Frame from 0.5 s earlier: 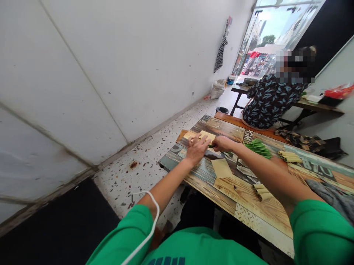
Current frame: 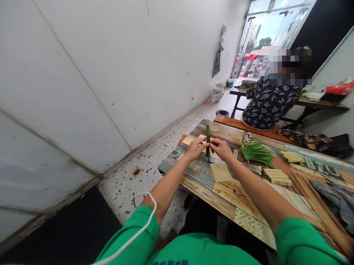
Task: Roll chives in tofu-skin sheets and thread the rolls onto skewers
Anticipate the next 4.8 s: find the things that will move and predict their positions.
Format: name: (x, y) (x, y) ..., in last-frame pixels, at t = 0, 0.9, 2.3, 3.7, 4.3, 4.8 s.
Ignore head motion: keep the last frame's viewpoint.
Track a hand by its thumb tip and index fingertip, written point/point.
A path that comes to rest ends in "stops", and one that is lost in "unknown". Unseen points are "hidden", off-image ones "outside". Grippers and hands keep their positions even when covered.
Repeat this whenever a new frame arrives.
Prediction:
small bunch of chives: (208, 141) (207, 144) (223, 156) (227, 161) (223, 167) (224, 172)
left hand: (207, 143)/(208, 139) (208, 147)/(210, 144) (225, 158)/(222, 157) (229, 161)/(233, 159) (224, 167)/(225, 163) (221, 173)/(225, 172)
right hand: (207, 144)/(207, 144) (207, 149)/(205, 152) (227, 157)/(226, 155) (229, 158)/(231, 159) (225, 167)/(226, 166) (226, 173)/(225, 173)

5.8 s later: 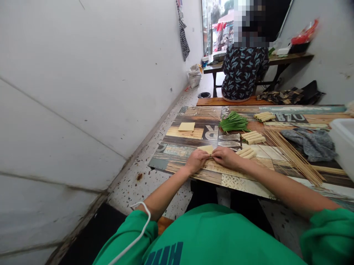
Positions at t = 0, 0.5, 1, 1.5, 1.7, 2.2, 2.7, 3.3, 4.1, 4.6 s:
left hand: (209, 157)/(211, 158) (209, 157)/(210, 156) (208, 156)/(208, 157) (209, 158)/(208, 158) (208, 156)/(207, 157) (206, 156)/(207, 154) (206, 155)/(206, 156) (204, 155)/(204, 151) (203, 152)/(204, 154) (203, 151)/(202, 154)
right hand: (213, 158)/(211, 160) (212, 155)/(211, 157) (212, 158)/(210, 157) (210, 156)/(214, 160) (208, 156)/(213, 159) (207, 156)/(209, 158) (208, 154)/(210, 157) (207, 156)/(210, 157) (206, 153)/(208, 154) (206, 151)/(209, 152)

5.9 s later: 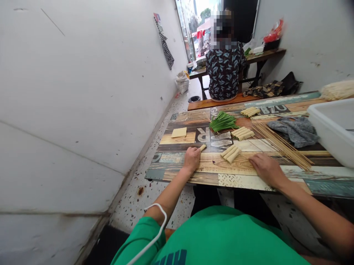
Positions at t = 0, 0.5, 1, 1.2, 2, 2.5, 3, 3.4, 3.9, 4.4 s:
skewer of tofu-skin rolls: hidden (215, 159) (214, 158) (211, 156) (209, 153) stops
bamboo skewer: hidden hidden hidden hidden hidden (264, 140) (269, 140) (231, 166) (230, 167) (227, 165)
left hand: (200, 150)/(201, 153) (203, 151)/(204, 154) (203, 151)/(204, 154) (203, 152)/(204, 155) (211, 161)/(202, 149) (210, 160)/(205, 156) (209, 161)/(205, 156) (210, 161)/(205, 157) stops

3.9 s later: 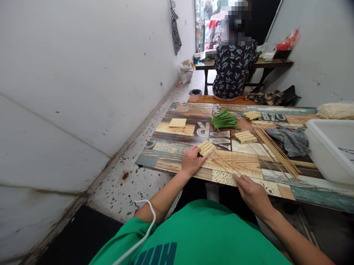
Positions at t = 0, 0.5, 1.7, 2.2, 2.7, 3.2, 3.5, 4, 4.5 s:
skewer of tofu-skin rolls: (207, 149) (207, 148) (207, 147) (206, 146) (207, 146) (206, 146) (206, 146) (209, 150) (269, 134)
bamboo skewer: (225, 165) (222, 162) (219, 160) (216, 158) (213, 157) (211, 155) (209, 153) hidden hidden
left hand: (206, 156)/(202, 151) (206, 155)/(204, 153) (205, 154)/(203, 154) (205, 154)/(203, 154) (204, 154)/(203, 154) (204, 153)/(203, 156) (204, 153)/(203, 155) (200, 150)/(199, 145) (199, 152)/(202, 151)
right hand: (237, 181)/(232, 175) (234, 179)/(229, 173) (228, 171)/(224, 169) (226, 168)/(220, 167) (222, 165)/(217, 165) (216, 160)/(214, 162) (213, 158)/(212, 162) (229, 165)/(229, 168) (285, 156)/(285, 161)

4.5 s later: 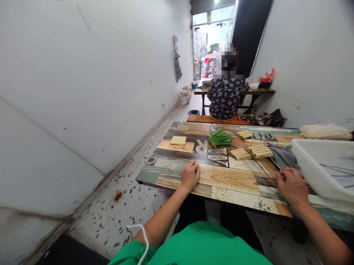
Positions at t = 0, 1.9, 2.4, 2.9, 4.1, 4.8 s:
bamboo skewer: hidden hidden (294, 173) (222, 155) hidden hidden
tofu-skin sheet: hidden hidden hidden hidden (178, 140) (192, 131)
right hand: (276, 171)/(277, 176) (278, 169)/(278, 173) (312, 185)/(318, 194) (233, 165)/(234, 167) (182, 143)/(182, 142) (192, 124)/(194, 128)

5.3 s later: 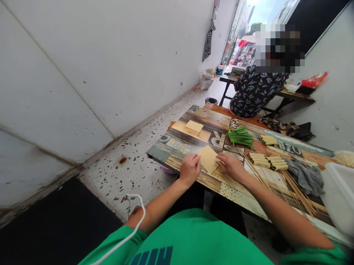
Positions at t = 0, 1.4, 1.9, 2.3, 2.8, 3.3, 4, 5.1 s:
tofu-skin sheet: (208, 158) (214, 154) (212, 160) stops
large bunch of chives: hidden (240, 137) (233, 139) (210, 143) (192, 149) (187, 148) (199, 148) (201, 141)
small bunch of chives: hidden hidden hidden hidden hidden (203, 148) (215, 143) (223, 143)
left hand: (200, 161)/(203, 157) (215, 170)/(217, 166) (228, 135)/(227, 138) (213, 136)/(211, 136) (198, 139)/(190, 140) (195, 138)/(189, 139) (207, 138)/(204, 137) (199, 146)/(199, 142)

